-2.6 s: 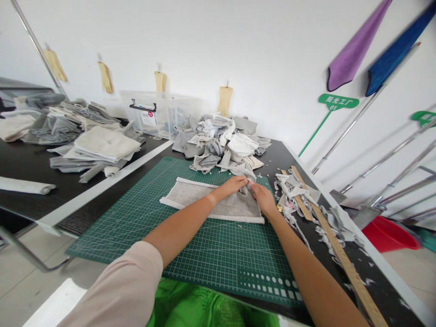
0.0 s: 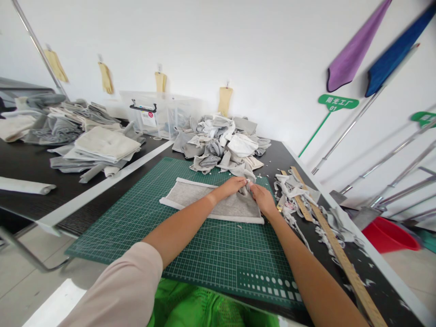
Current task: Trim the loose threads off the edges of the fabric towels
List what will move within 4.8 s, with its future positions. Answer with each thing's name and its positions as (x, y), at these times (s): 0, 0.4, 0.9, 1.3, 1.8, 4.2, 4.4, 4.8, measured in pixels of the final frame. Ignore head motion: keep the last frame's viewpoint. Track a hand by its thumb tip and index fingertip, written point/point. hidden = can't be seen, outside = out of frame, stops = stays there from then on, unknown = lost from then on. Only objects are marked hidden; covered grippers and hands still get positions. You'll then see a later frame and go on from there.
gray fabric towel with white edging: (213, 201) (213, 201) (213, 201) (213, 201) (213, 200) (228, 210) (225, 212) (224, 218)
small blue thread snips: hidden hidden hidden hidden hidden hidden (275, 181) (263, 184)
left hand: (249, 181)/(246, 187) (250, 182)/(245, 189) (251, 183)/(247, 189) (251, 182)/(245, 188) (246, 174)/(243, 181) (220, 144)/(220, 150) unknown

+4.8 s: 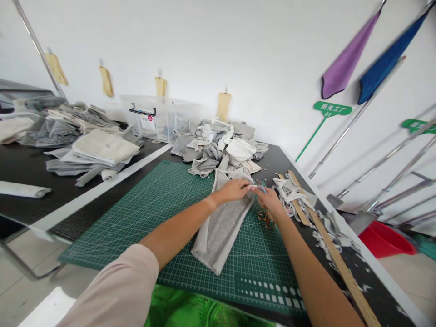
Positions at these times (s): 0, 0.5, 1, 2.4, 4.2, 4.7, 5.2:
left hand: (250, 187)/(252, 187) (249, 192)/(248, 192) (250, 191)/(245, 195) (249, 192)/(244, 195) (249, 187)/(246, 191) stops

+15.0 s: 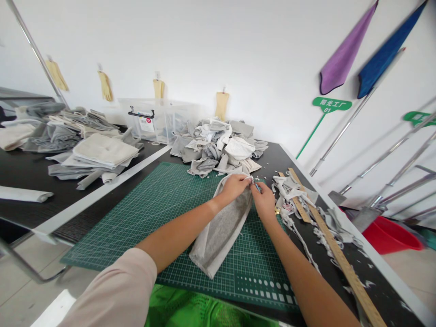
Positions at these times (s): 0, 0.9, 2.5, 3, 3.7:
gray fabric towel with white edging: (222, 224) (225, 222) (214, 180) (209, 204) (208, 202)
left hand: (250, 179)/(250, 186) (251, 165)/(250, 174) (185, 138)/(180, 147) (204, 165)/(202, 163) (247, 190)/(245, 192)
right hand: (252, 184)/(251, 187) (248, 184)/(256, 195) (270, 179)/(281, 191) (248, 196)/(255, 199) (249, 192)/(255, 196)

